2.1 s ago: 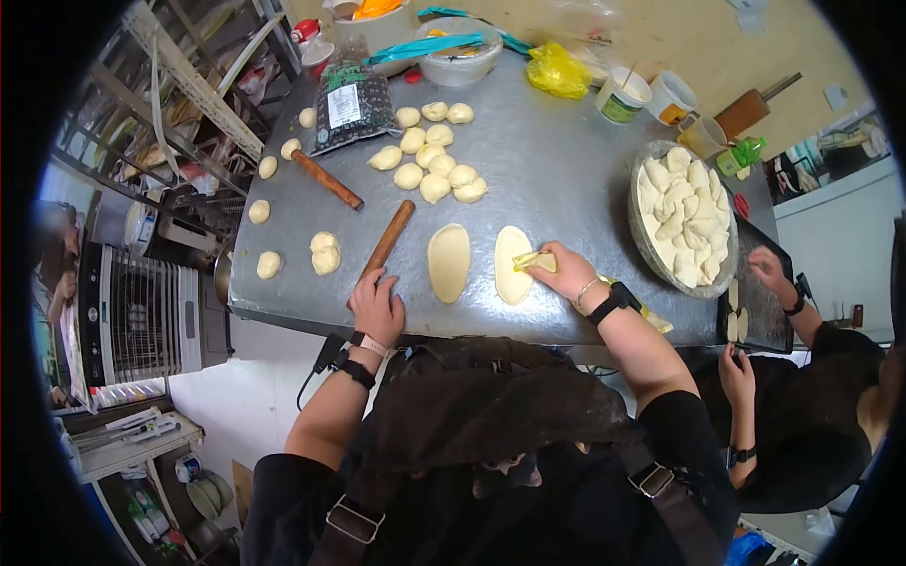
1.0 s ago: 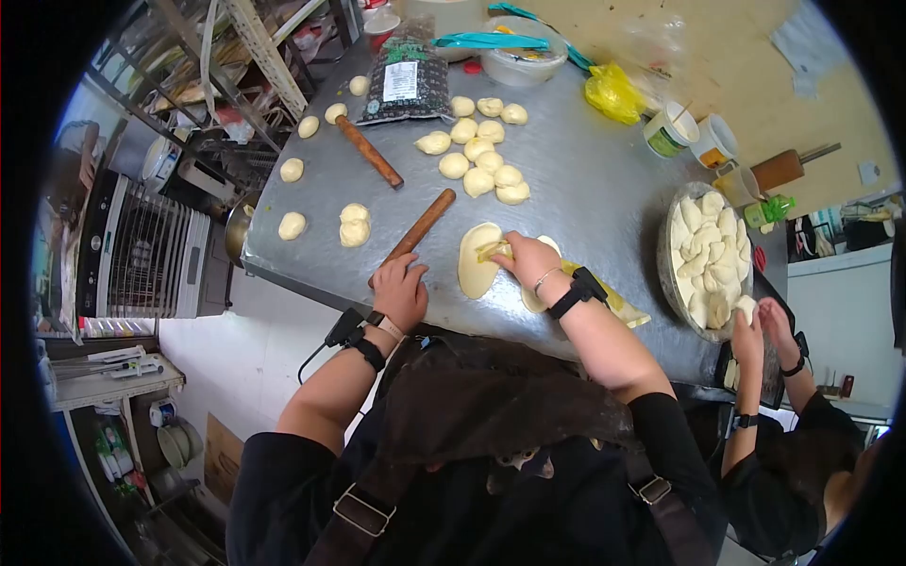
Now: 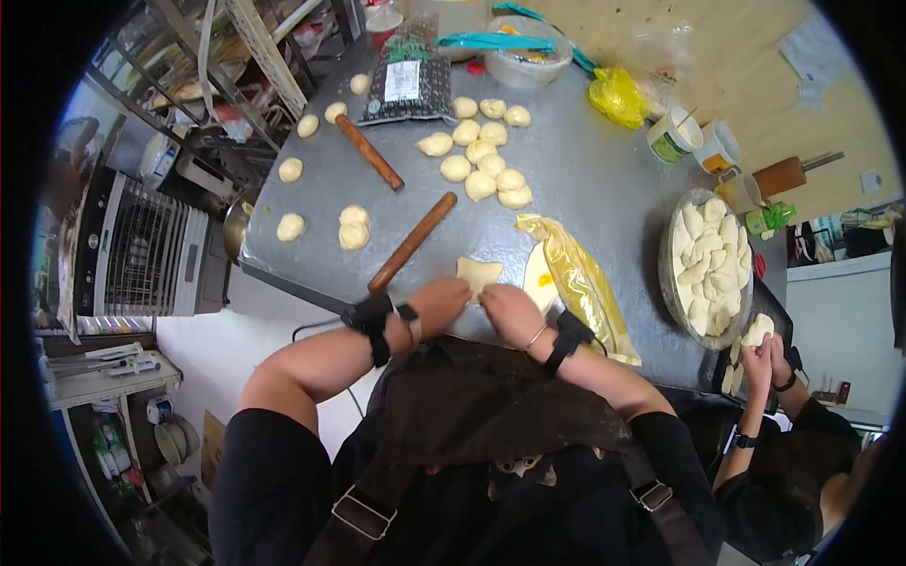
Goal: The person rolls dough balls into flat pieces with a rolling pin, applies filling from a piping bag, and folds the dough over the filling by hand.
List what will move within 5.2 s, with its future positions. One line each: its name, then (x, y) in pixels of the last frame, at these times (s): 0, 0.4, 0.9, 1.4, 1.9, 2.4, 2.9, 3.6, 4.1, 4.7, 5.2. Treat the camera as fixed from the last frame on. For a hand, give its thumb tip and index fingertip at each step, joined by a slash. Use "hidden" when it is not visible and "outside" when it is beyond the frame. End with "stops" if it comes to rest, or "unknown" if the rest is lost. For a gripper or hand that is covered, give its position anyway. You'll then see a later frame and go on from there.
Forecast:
yellow piping bag: (578, 280) (578, 280) (571, 251) (621, 278) stops
flat oval dough piece: (478, 276) (476, 281) (482, 278) (482, 278) (482, 278) (482, 278) (482, 278) hidden hidden (508, 280) (491, 277)
flat oval dough piece: (541, 279) (541, 279) (541, 279) (544, 285) (543, 298) (547, 301) (547, 296) (556, 313) (621, 337) (669, 288) (679, 269)
left hand: (464, 303)/(466, 292) (452, 296)/(460, 271) (468, 244)/(462, 251) (550, 249)/(544, 243) (518, 334)/(523, 320) (524, 306)/(535, 287) (518, 326)/(530, 310) (549, 299)/(541, 279) (614, 317)/(630, 280) (511, 289)/(511, 283) (496, 284)/(489, 258)
right hand: (485, 312)/(482, 299) (491, 300)/(498, 281) (557, 255)/(569, 238) (561, 254)/(566, 243) (544, 340)/(549, 315) (561, 310)/(563, 290) (548, 338)/(549, 318) (568, 338)/(571, 318) (627, 319)/(606, 311) (669, 276)/(669, 283) (666, 266)/(661, 265)

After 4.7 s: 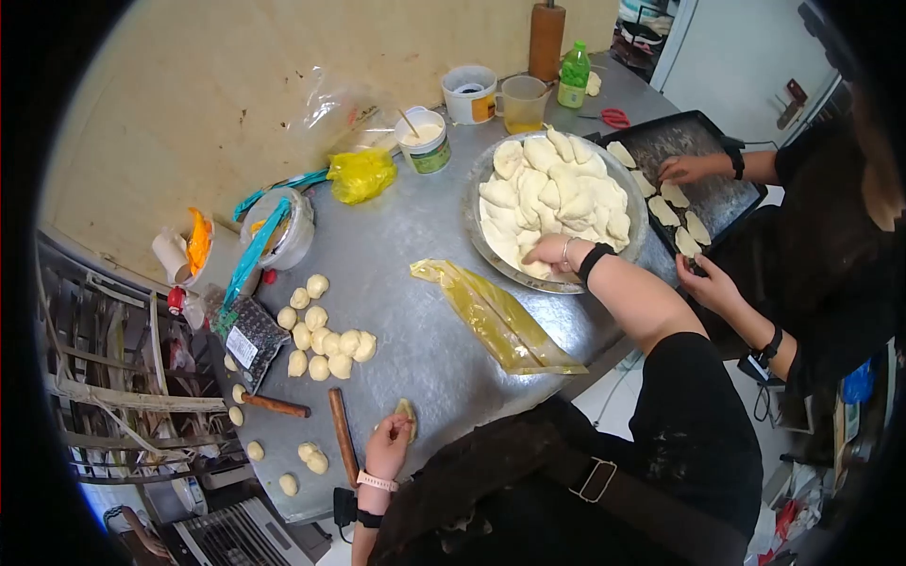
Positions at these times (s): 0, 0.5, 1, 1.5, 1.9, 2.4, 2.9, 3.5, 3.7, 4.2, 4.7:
long wooden rolling pin: (344, 436) (344, 436) (344, 436) (344, 436) (344, 436) (344, 436) (379, 421) (415, 419) stops
flat oval dough piece: (405, 416) (403, 415) (430, 415) (538, 238) (528, 254) (527, 256) hidden hidden hidden hidden hidden
flat oval dough piece: (538, 266) (525, 247) hidden hidden hidden hidden hidden hidden hidden hidden hidden
pale dough ball: (350, 342) (350, 342) (350, 342) (350, 342) (350, 342) (350, 342) (350, 342) (356, 346) (345, 367) (384, 403) (408, 391)
pale dough ball: (364, 347) (364, 347) (364, 347) (364, 347) (364, 347) (364, 347) (364, 347) (370, 347) (373, 350) (427, 361) (432, 366)
left hand: (406, 425)/(406, 418) (406, 421)/(386, 408) (439, 432)/(427, 416) (421, 407)/(412, 389) (412, 420)/(409, 406) (411, 427)/(408, 415) (395, 431)/(384, 415) (353, 355)/(350, 343) (341, 378)/(331, 369) (379, 412)/(354, 384) (402, 403)/(391, 375)
right hand: (527, 259)/(538, 259) (511, 261)/(514, 256) (549, 222)/(578, 175) (544, 253)/(537, 247) (530, 261)/(528, 248) (525, 252)/(529, 260) (566, 199)/(580, 178) (366, 361)/(354, 332) (369, 361)/(365, 349) (426, 368)/(417, 343) (426, 384)/(413, 361)

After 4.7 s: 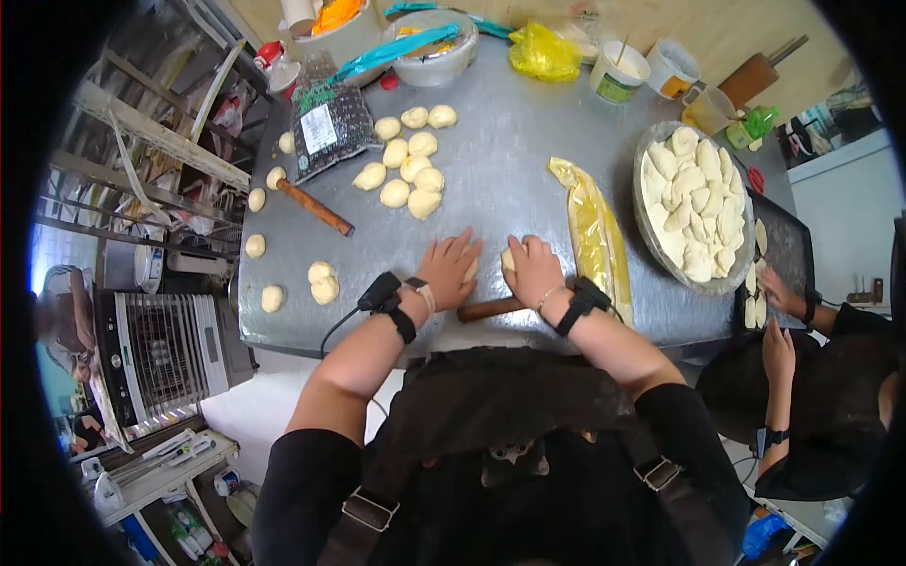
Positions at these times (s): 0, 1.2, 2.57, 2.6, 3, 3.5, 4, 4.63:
yellow piping bag: (596, 238) (596, 238) (589, 237) (589, 240) (590, 253) (594, 262) (577, 276) (558, 267)
long wooden rolling pin: (504, 307) (492, 197) (421, 281) (409, 281) (387, 278) (364, 268) stops
left hand: (473, 277)/(481, 243) (474, 163)/(463, 132) (410, 323)/(399, 306) (402, 322)/(388, 306) (377, 318)/(362, 303) (412, 329)/(411, 314) stops
right hand: (509, 273)/(511, 244) (514, 164)/(525, 136) (585, 254)/(606, 219) (586, 257)/(600, 226) (591, 259)/(597, 241) (568, 248)/(574, 234) (533, 260)/(545, 244) (491, 260)/(505, 241)

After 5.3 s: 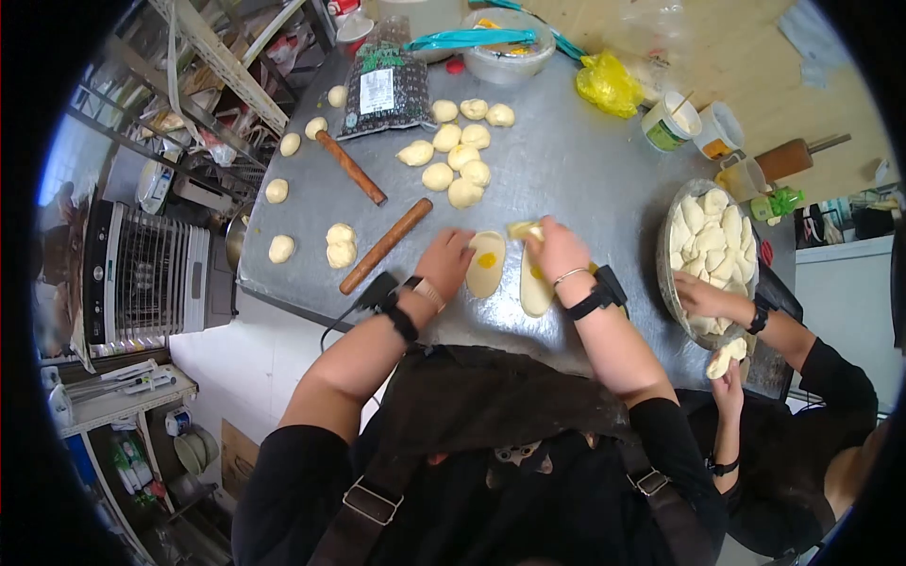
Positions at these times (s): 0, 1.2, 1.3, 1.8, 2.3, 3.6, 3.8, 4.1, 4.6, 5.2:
yellow piping bag: (535, 233) (598, 275) stops
pale dough ball: (535, 284) (535, 284) (535, 284) (539, 288) (531, 293) (685, 272) (662, 265) (670, 289) (666, 260) (658, 267)
left hand: (472, 253)/(470, 241) (457, 278)/(470, 259) (461, 271)/(468, 259) (549, 265)/(545, 261) (519, 313)/(526, 288) (506, 295)/(509, 280) (505, 294)/(507, 285) (455, 294)/(459, 291) (466, 295)/(470, 294) (495, 268)/(495, 248)
right hand: (529, 239)/(545, 230) (501, 288)/(502, 265) (504, 283)/(503, 263) (561, 270)/(559, 264) (549, 311)/(552, 289) (689, 280)/(688, 271) (671, 269)/(665, 264) (678, 297)/(669, 287) (672, 277)/(665, 255) (659, 282)/(659, 287)

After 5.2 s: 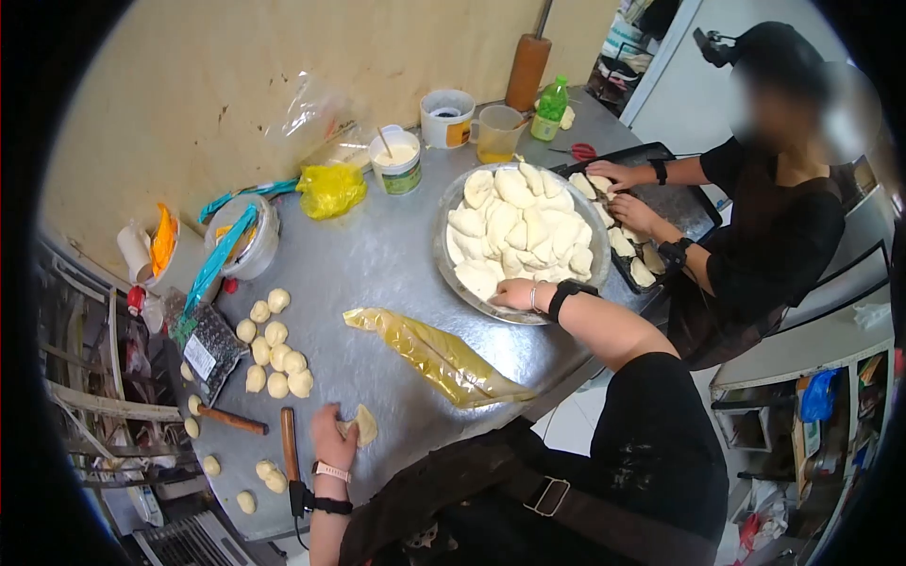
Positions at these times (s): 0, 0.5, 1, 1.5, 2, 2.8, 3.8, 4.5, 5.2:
long wooden rolling pin: (290, 449) (290, 449) (290, 449) (290, 449) (290, 449) (290, 449) (290, 449) (290, 449) (367, 437)
pale dough ball: (362, 424) (396, 420) (502, 290) (501, 274) hidden hidden hidden hidden hidden
pale dough ball: (300, 383) (300, 383) (300, 383) (300, 383) (300, 383) (302, 400) (334, 436) (340, 430) (346, 425)
pale dough ball: (294, 364) (294, 364) (294, 364) (294, 364) (294, 364) (300, 370) (388, 402) (383, 398) (377, 395)
left hand: (351, 422)/(338, 411) (406, 438)/(391, 419) (370, 435)/(367, 423) (366, 444)/(365, 438) (354, 428)/(346, 418) (331, 427)/(306, 413) (344, 451)/(314, 433) (372, 441)/(348, 410) (346, 456)/(338, 440)
right hand: (487, 303)/(498, 300) (480, 355)/(479, 313) (513, 302)/(509, 295) (498, 283)/(497, 271) (489, 291)/(499, 295) (303, 378)/(313, 351) (387, 425)/(378, 380) (373, 427)/(353, 393) (387, 437)/(358, 408)

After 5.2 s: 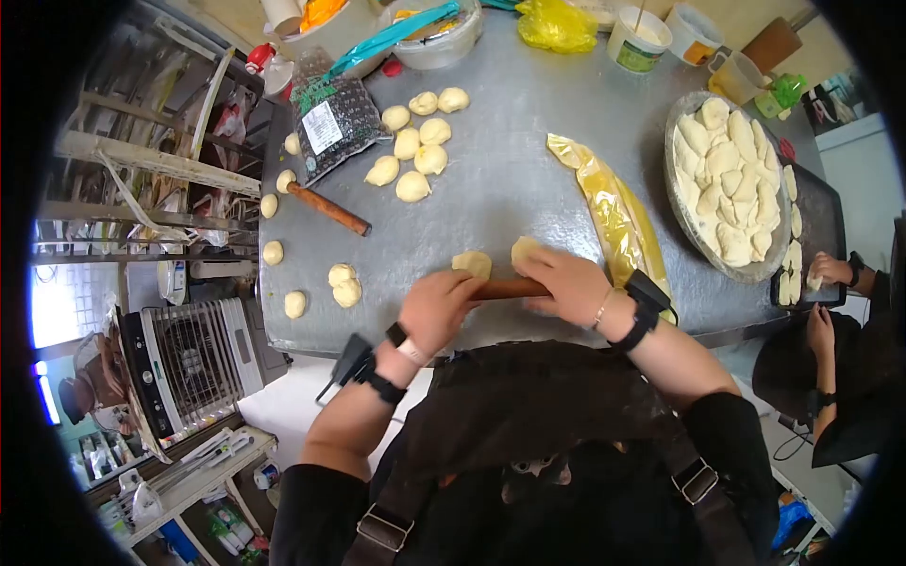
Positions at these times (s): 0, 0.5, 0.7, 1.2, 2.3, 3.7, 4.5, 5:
yellow piping bag: (617, 219) (617, 219) (617, 219) (617, 219) (606, 199) (612, 244) (583, 249) (562, 251)
long wooden rolling pin: (503, 289) (489, 201) (484, 191) (497, 252) (501, 176) (399, 287) stops
left hand: (473, 300)/(477, 278) (453, 154)/(431, 127) (466, 196)/(467, 175) (470, 222)/(445, 189) (487, 188)/(488, 168) (436, 328)/(437, 318) stops
right hand: (536, 300)/(525, 252) (508, 154)/(516, 126) (524, 191)/(525, 177) (528, 191)/(537, 158) (571, 167)/(597, 129) (573, 240)/(576, 212) (546, 256)/(564, 236) (480, 267)/(493, 245)

